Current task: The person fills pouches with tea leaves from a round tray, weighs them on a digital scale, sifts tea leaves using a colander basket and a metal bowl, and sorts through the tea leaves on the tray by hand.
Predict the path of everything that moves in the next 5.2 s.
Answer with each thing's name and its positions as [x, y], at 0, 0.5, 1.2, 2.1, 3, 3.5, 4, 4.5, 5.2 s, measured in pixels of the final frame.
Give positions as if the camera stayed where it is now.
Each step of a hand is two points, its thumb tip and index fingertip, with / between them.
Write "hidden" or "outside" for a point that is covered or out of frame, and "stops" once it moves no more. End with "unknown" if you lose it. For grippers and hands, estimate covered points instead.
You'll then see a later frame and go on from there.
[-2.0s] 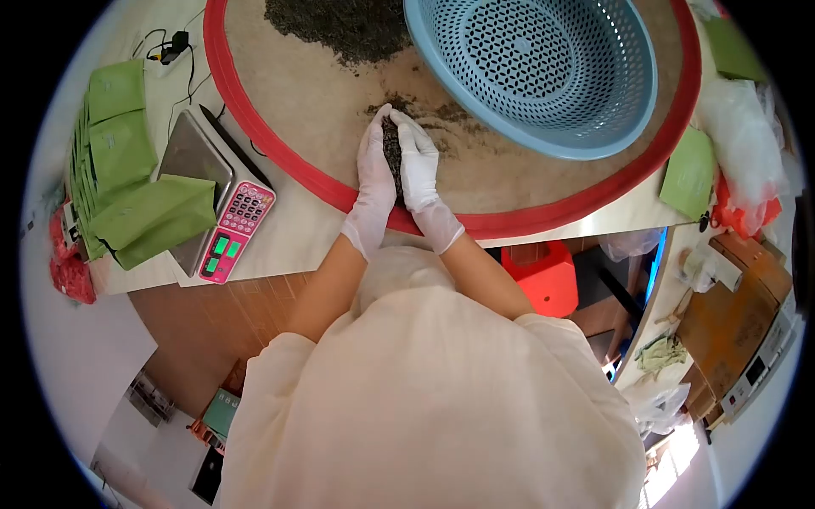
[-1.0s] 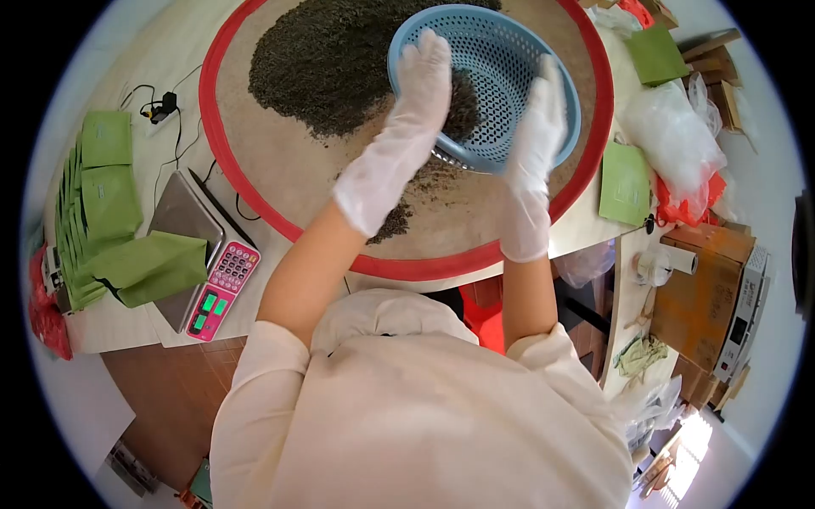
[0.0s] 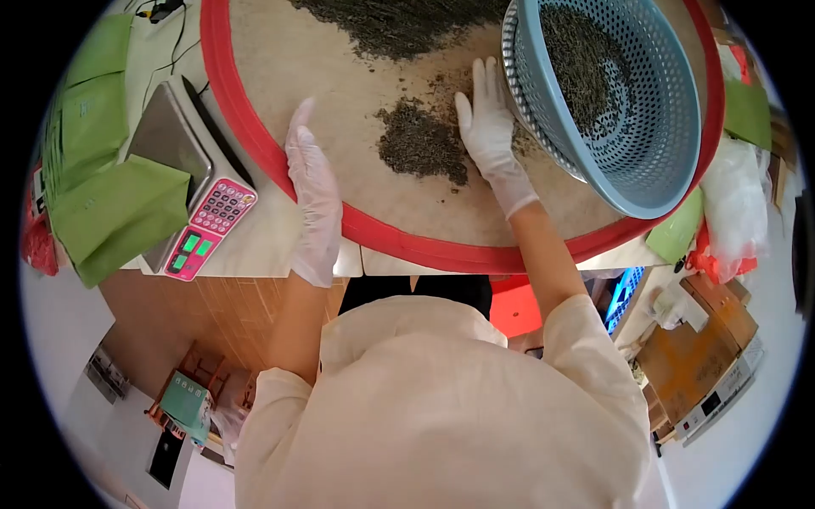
left hand: [303, 126]/[307, 102] [360, 125]/[365, 109] [352, 128]/[357, 112] [372, 113]/[387, 90] unknown
right hand: [462, 94]/[475, 67] [486, 145]/[483, 122] [424, 202]/[441, 140] [383, 118]/[387, 95] [745, 144]/[745, 120] [379, 92]/[369, 69] [406, 149]/[417, 115] [364, 134]/[369, 130] [470, 24]/[502, 72]

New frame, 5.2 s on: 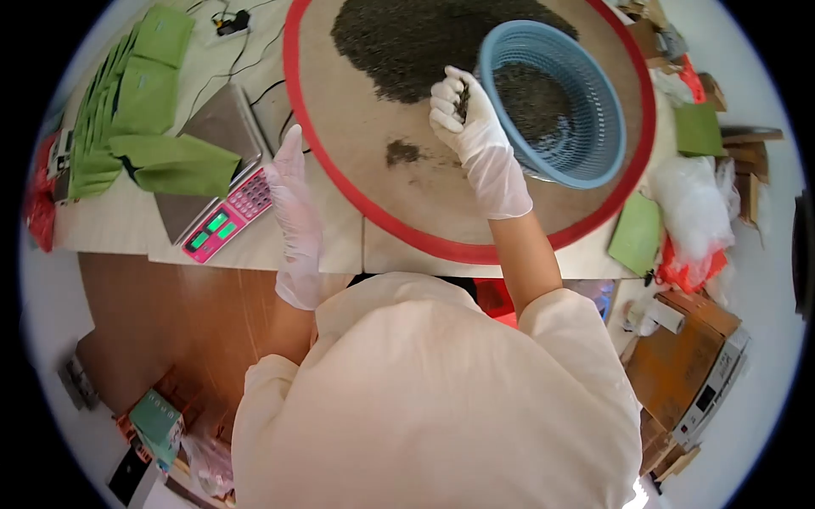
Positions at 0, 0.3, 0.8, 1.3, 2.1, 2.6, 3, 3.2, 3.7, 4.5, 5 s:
blue plastic colander basket: [553, 104] [553, 104] [553, 104] [553, 104] [553, 104] [550, 103] [548, 96] [552, 104] [571, 99] [541, 86] [560, 90]
left hand: [264, 163]/[292, 132] [314, 123]/[349, 93] [270, 155]/[299, 124] [245, 213]/[271, 184] [426, 102]/[431, 85] [492, 102]/[476, 89] [485, 73]/[476, 73] [470, 73]/[469, 79] [491, 74]/[471, 77] [459, 80]/[450, 75] [491, 111]/[470, 102]
right hand: [452, 69]/[466, 92] [566, 72]/[550, 90] [424, 138]/[438, 156] [385, 138]/[399, 145] [563, 125]/[559, 154] [620, 133]/[629, 120] [628, 136]/[636, 118] [626, 150]/[636, 131] [641, 134]/[644, 117] [613, 141]/[618, 129] [632, 133]/[627, 130]

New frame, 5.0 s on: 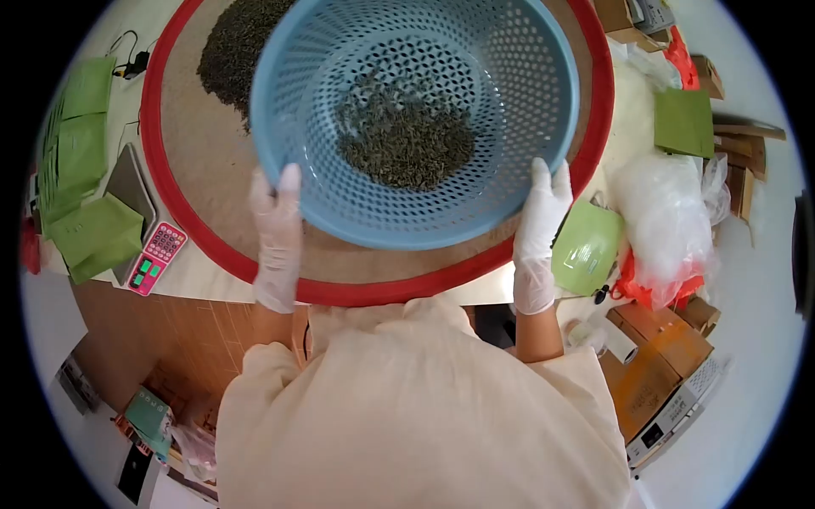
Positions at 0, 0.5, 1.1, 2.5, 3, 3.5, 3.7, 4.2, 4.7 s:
blue plastic colander basket: [413, 104] [389, 103] [439, 101] [452, 101] [328, 41] outside [106, 38] hidden hidden
open green tea pouch: [97, 234] [97, 234] [97, 234] [94, 248] [154, 212] [224, 159] [225, 163] [213, 125] [230, 93]
left hand: [292, 171]/[284, 154] [250, 151]/[255, 135] [232, 102]/[274, 62] [69, 263]/[78, 261] [103, 247]/[117, 230] [153, 180]/[164, 159] [154, 164]/[162, 142] [123, 124]/[136, 137] [141, 82]/[151, 88]
right hand: [537, 158]/[532, 150] [490, 176]/[483, 180] [530, 180]/[519, 182] [464, 260]/[458, 256] [423, 272]/[402, 254] [236, 197]/[253, 152] [218, 234]/[224, 202] unknown

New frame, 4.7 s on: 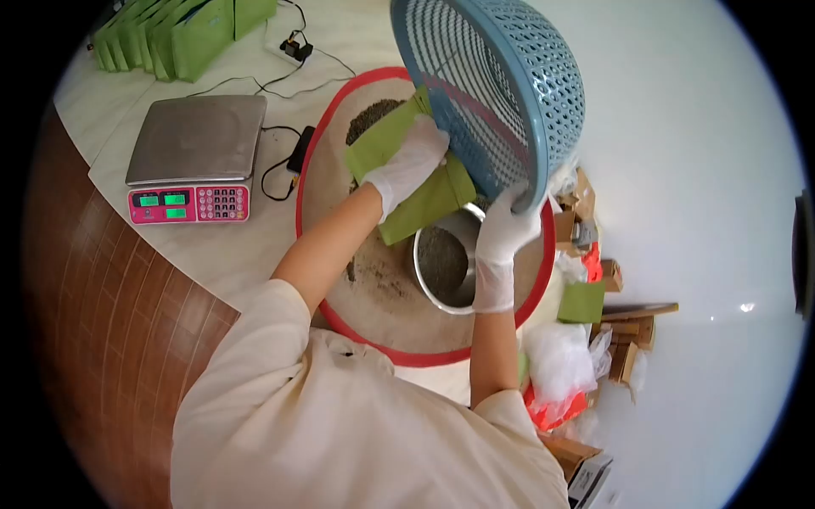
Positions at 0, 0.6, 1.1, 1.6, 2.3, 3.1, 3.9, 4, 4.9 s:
blue plastic colander basket: [494, 92] [529, 99] [484, 169] [483, 128] [445, 110] [471, 134] [433, 113] [437, 110] [575, 238]
metal bowl: [452, 260] [452, 260] [452, 260] [452, 260] [452, 260] [452, 260] [452, 260] [452, 260] [485, 269]
open green tea pouch: [414, 176] [406, 171] [246, 90] [153, 131] [166, 129] stops
left hand: [437, 133]/[435, 142] [419, 130]/[410, 125] [211, 38]/[207, 57] [127, 92]/[128, 100] [450, 168]/[476, 129] [442, 150]/[462, 119] [452, 136]/[465, 75] [439, 193]/[466, 161] [429, 242]/[403, 205]
right hand: [515, 194]/[568, 168] [544, 190]/[555, 180] [483, 219]/[476, 216] [479, 191]/[472, 191] [464, 189]/[465, 186] [485, 205]/[487, 201] [474, 194]/[474, 187] [474, 197]/[476, 188] [572, 318]/[570, 310]

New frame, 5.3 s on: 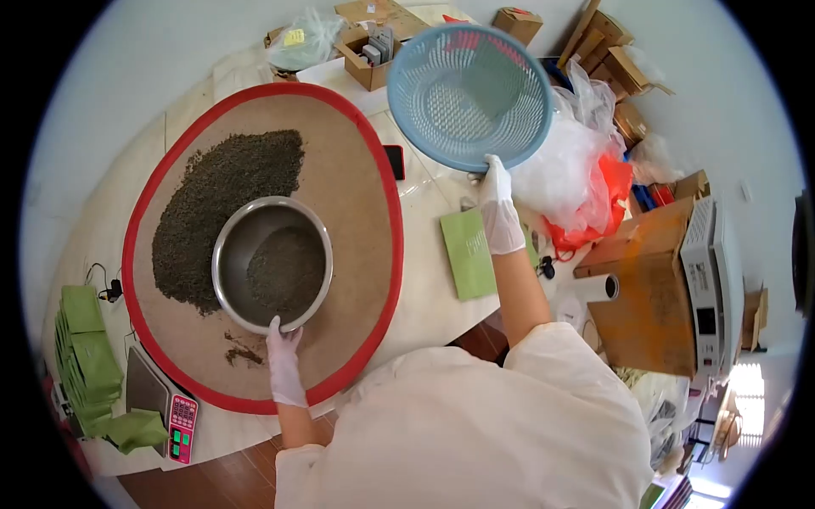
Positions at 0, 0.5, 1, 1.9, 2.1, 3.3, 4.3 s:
blue plastic colander basket: [470, 97] [449, 106] [456, 149] [456, 149] [456, 149] hidden hidden
metal bowl: [273, 265] [265, 258] [450, 81] [445, 118] stops
pile of dried tea leaves: [216, 197] [216, 197] [216, 197] [216, 197] [216, 197] [314, 271] [313, 299]
left hand: [275, 315]/[282, 315] [267, 317]/[263, 316] [413, 106]/[404, 108] [259, 301]/[261, 296] [202, 328]/[196, 329] [195, 326]/[191, 317] [215, 347]/[215, 340]
right hand: [487, 153]/[484, 157] [477, 133]/[468, 139] [471, 191]/[461, 192] [370, 173]/[358, 162] [280, 216]/[271, 207] [264, 266]/[256, 250] [246, 264]/[244, 256]

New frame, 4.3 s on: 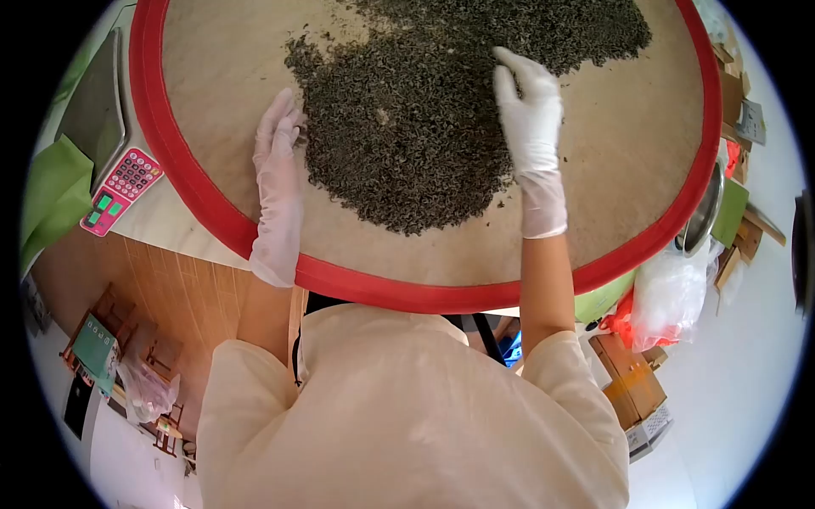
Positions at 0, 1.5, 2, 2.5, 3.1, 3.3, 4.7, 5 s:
pile of dried tea leaves: [414, 115] [408, 134] [392, 154] [399, 154] [403, 163] [414, 164] [412, 156] [405, 163]
left hand: [283, 118]/[289, 97] [310, 112]/[316, 91] [303, 112]/[312, 94] [299, 113]/[306, 95] [314, 117]/[312, 95] [333, 123]/[325, 94] [367, 203]/[398, 193] [338, 194]/[360, 177]
right hand: [501, 68]/[504, 53] [464, 71]/[462, 43] [413, 139]/[409, 113] [484, 149]/[481, 125] [469, 219]/[449, 203] [535, 192]/[532, 173] [459, 187]/[473, 169] [417, 175]/[424, 148]

